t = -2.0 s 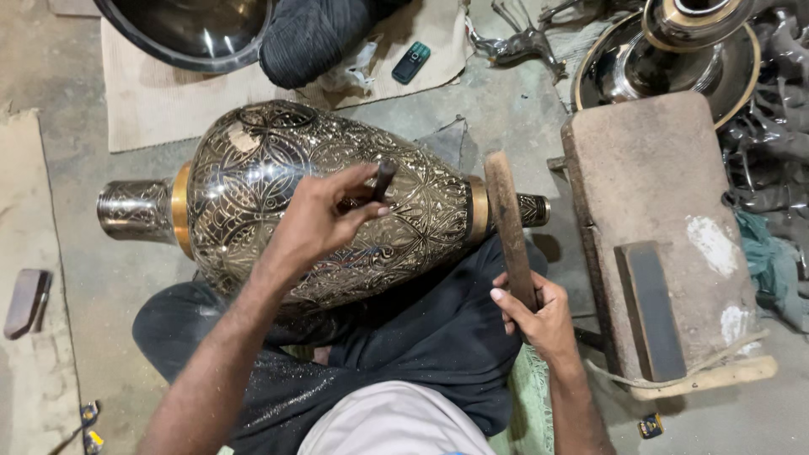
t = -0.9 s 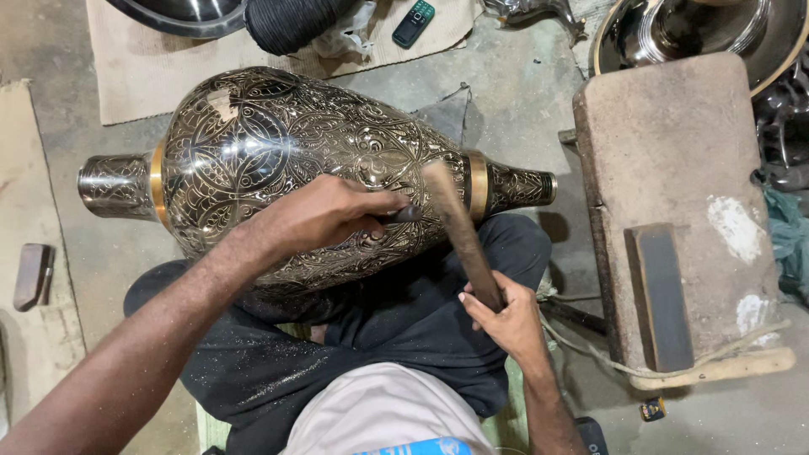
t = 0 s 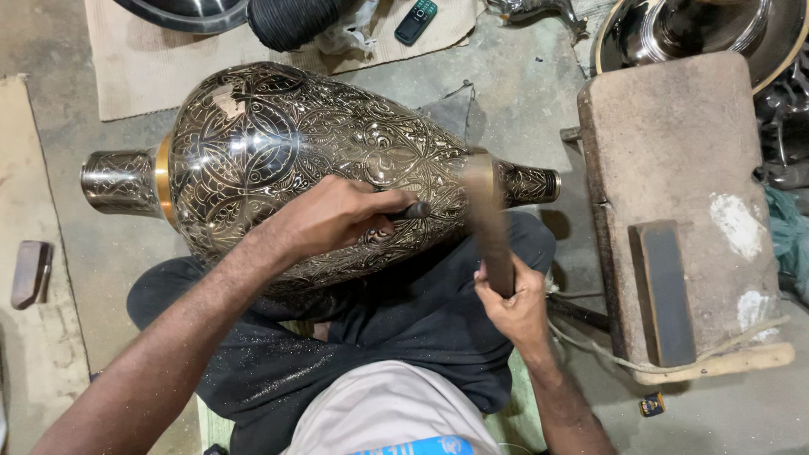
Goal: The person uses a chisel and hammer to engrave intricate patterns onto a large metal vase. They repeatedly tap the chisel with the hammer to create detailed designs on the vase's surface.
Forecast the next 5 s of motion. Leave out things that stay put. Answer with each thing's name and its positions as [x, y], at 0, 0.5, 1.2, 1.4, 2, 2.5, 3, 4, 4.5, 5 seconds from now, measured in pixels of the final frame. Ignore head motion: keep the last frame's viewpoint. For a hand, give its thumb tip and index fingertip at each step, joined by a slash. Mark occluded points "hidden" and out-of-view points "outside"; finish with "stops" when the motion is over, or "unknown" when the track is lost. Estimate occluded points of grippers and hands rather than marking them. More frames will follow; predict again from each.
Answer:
small steel chisel: [407, 212] [405, 216] [407, 226] [403, 228] [409, 235] [406, 229] [308, 130] [387, 183] [382, 185] [394, 192]
wooden hammer stick: [489, 227] [468, 238] [471, 250] [461, 250] [492, 253] [457, 252] [502, 235] [462, 206] [458, 185] [494, 147]
left hand: [390, 227]/[413, 199] [389, 228]/[414, 207] [392, 232]/[411, 221] [388, 232]/[424, 216] [389, 237]/[420, 228] [391, 231]/[425, 223] [318, 153]/[314, 114] [379, 206]/[386, 168] [376, 209]/[382, 177] [386, 211]/[390, 185]
right hand: [480, 278]/[483, 270] [486, 277]/[493, 269] [467, 282]/[475, 272] [470, 287]/[476, 272] [466, 285]/[473, 289] [470, 288]/[475, 271] [485, 283]/[490, 273] [505, 261]/[510, 230] [519, 231]/[513, 210] [508, 218]/[508, 203]

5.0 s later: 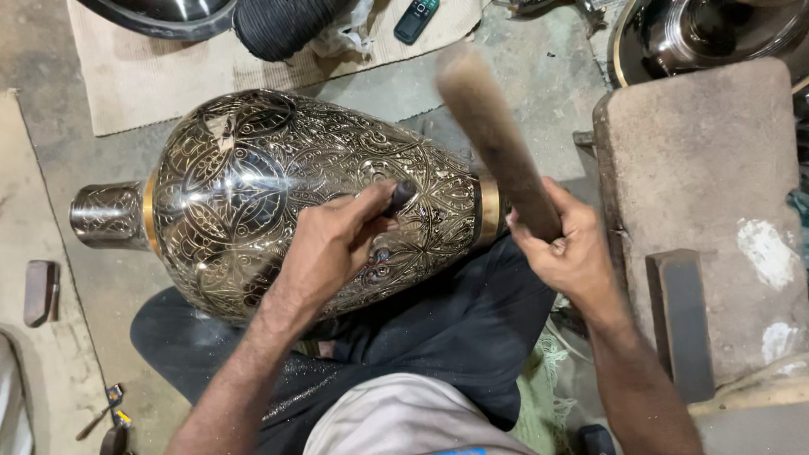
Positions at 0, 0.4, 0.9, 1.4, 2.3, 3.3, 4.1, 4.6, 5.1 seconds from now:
small steel chisel: [397, 200] [400, 202] [405, 207] [409, 209] [409, 216] [420, 227] [423, 233] [420, 221] [402, 176]
wooden hammer stick: [501, 148] [512, 191] [493, 181] [461, 191] [459, 205] [466, 219] [545, 228] [531, 225] [526, 239]
left hand: [389, 220]/[392, 193] [385, 219]/[398, 194] [398, 225]/[408, 192] [396, 225]/[402, 208] [397, 231]/[415, 204] [404, 233]/[422, 216] [403, 237]/[418, 227] [401, 237]/[419, 211] [394, 207]/[409, 178]
right hand: [517, 223]/[517, 207] [513, 227]/[516, 209] [501, 225]/[509, 207] [510, 231]/[513, 216] [508, 246]/[504, 230] [506, 262]/[508, 248] [502, 263]/[515, 259] [515, 266]/[522, 257] [515, 276]/[528, 274]

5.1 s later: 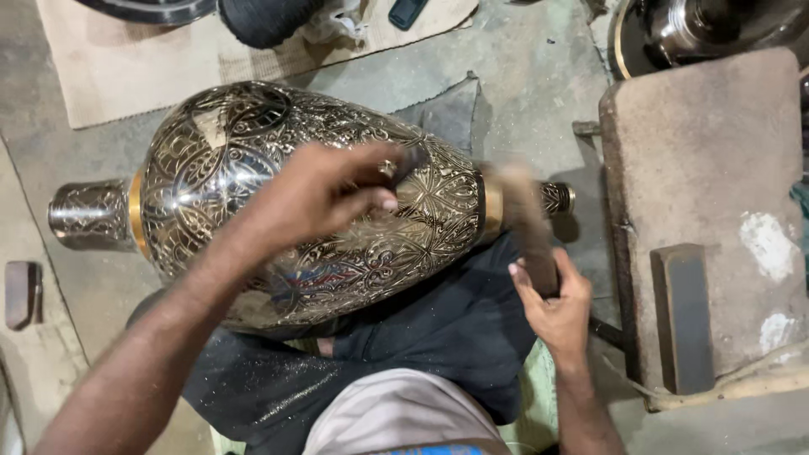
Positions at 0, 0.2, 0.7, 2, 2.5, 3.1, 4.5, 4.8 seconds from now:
small steel chisel: [403, 169] [411, 183] [411, 204] [416, 231] [412, 232] [417, 223] [317, 174] [309, 183]
wooden hammer stick: [530, 231] [558, 232] [481, 225] [564, 252] [487, 259] [504, 252] [434, 154] [401, 142]
left hand: [396, 203]/[412, 171] [395, 209]/[413, 171] [393, 225]/[418, 197] [393, 252]/[423, 227] [387, 256]/[425, 230] [391, 241]/[431, 224] [324, 198]/[304, 154] [312, 202]/[295, 163]
right hand: [517, 269]/[530, 267] [504, 277]/[518, 275] [487, 285]/[496, 265] [479, 279]/[494, 281] [474, 280]/[481, 273] [484, 300]/[492, 293] [526, 190]/[515, 169] [502, 148]/[500, 138]

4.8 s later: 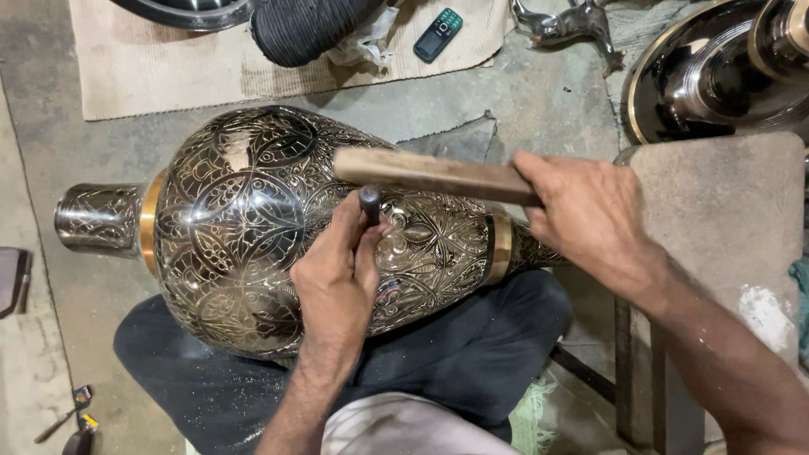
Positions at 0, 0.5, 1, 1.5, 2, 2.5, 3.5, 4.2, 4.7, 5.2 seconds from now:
small steel chisel: [370, 207] [373, 207] [379, 202] [385, 208] [393, 205] [398, 208] [408, 216] [416, 222] [412, 225] [362, 252]
wooden hammer stick: [442, 177] [440, 166] [456, 99] [426, 173] [491, 162] [463, 148] [474, 192] [524, 207] [469, 206] [445, 214]
left hand: [369, 225]/[362, 187] [365, 231]/[365, 193] [369, 229]/[374, 196] [378, 228]/[379, 205] [388, 229]/[386, 195] [382, 233]/[391, 194] [399, 239]/[405, 210] [400, 247]/[413, 215] [396, 250]/[407, 215] [366, 259]/[368, 224]
right hand: [536, 191]/[536, 182] [556, 167]/[542, 166] [533, 190]/[523, 165] [535, 196]/[519, 182] [525, 210]/[518, 169] [524, 215]/[518, 189] [545, 228]/[538, 208] [526, 243]/[525, 224] [530, 247]/[531, 225] [531, 247]/[528, 222]

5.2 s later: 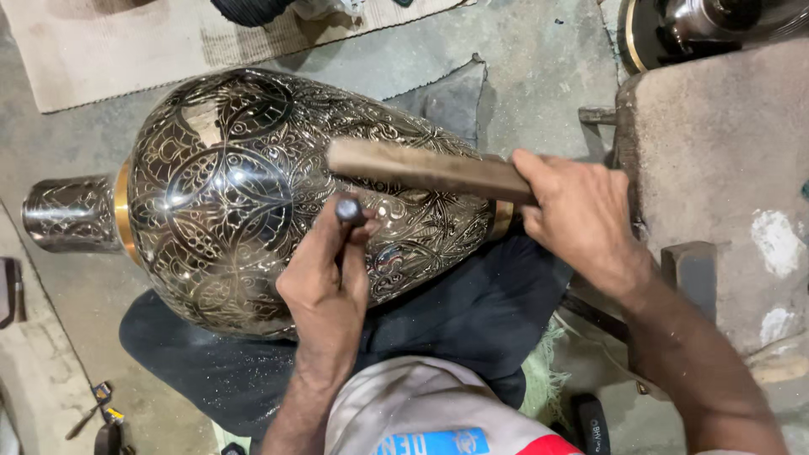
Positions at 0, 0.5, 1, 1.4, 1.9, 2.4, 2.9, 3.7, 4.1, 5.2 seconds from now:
engraved metal vase: [301, 206] [301, 206] [301, 206] [301, 206] [301, 206] [301, 206] [301, 206] [301, 206] [301, 206] [311, 190]
small steel chisel: [346, 222] [346, 239] [349, 228] [349, 226] [302, 232] [115, 380] [41, 377] [155, 212] [96, 262] [38, 209]
wooden hammer stick: [436, 172] [389, 187] [367, 154] [429, 170] [444, 161] [564, 174] [489, 260] [519, 265] [514, 262] [445, 363]
left hand: [353, 230]/[349, 191] [353, 230]/[345, 201] [351, 232]/[352, 209] [356, 225]/[356, 196] [323, 243]/[313, 211] [136, 369]/[108, 372] [84, 364]/[39, 360] [189, 243]/[151, 188] [147, 282]/[100, 248] outside/[47, 168]
right hand: [531, 199]/[526, 172] [552, 161]/[530, 147] [533, 188]/[518, 152] [560, 160]/[544, 154] [554, 162]/[552, 158] [549, 228]/[570, 213] [467, 326]/[478, 322] [502, 339]/[494, 320] [498, 333]/[489, 305] [610, 144]/[609, 145]

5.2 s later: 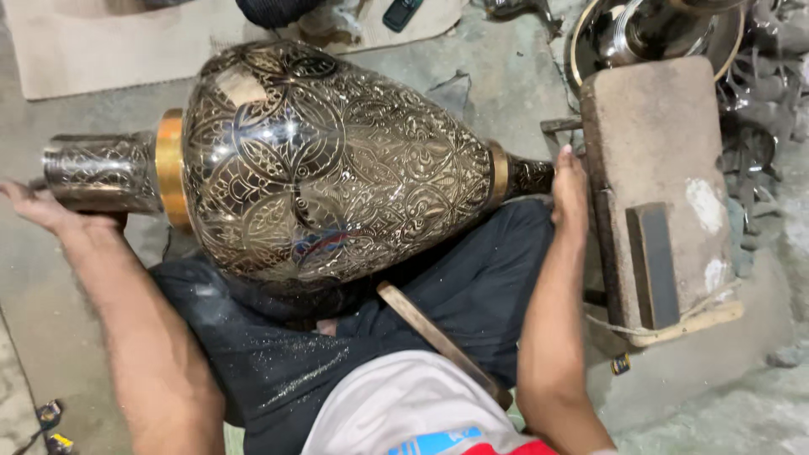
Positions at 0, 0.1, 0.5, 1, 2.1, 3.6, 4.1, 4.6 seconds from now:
small steel chisel: [38, 185] [33, 171] [35, 165] outside [323, 174] [306, 200] [326, 176] [336, 177]
wooden hammer stick: [442, 344] [442, 344] [442, 344] [442, 344] [470, 238] [355, 170] [361, 127] [371, 151]
left hand: outside/[51, 148] outside/[56, 136] [1, 169]/[71, 156] [9, 178]/[15, 172] [331, 192]/[320, 156] [323, 185]/[311, 167] [326, 186]/[324, 160] [329, 186]/[333, 148]
right hand: [568, 139]/[566, 146] [564, 130]/[552, 148] [544, 139]/[524, 136] [548, 169]/[565, 157] [501, 301]/[503, 265] [468, 209]/[479, 181] [464, 207]/[469, 184] [466, 207]/[476, 187]

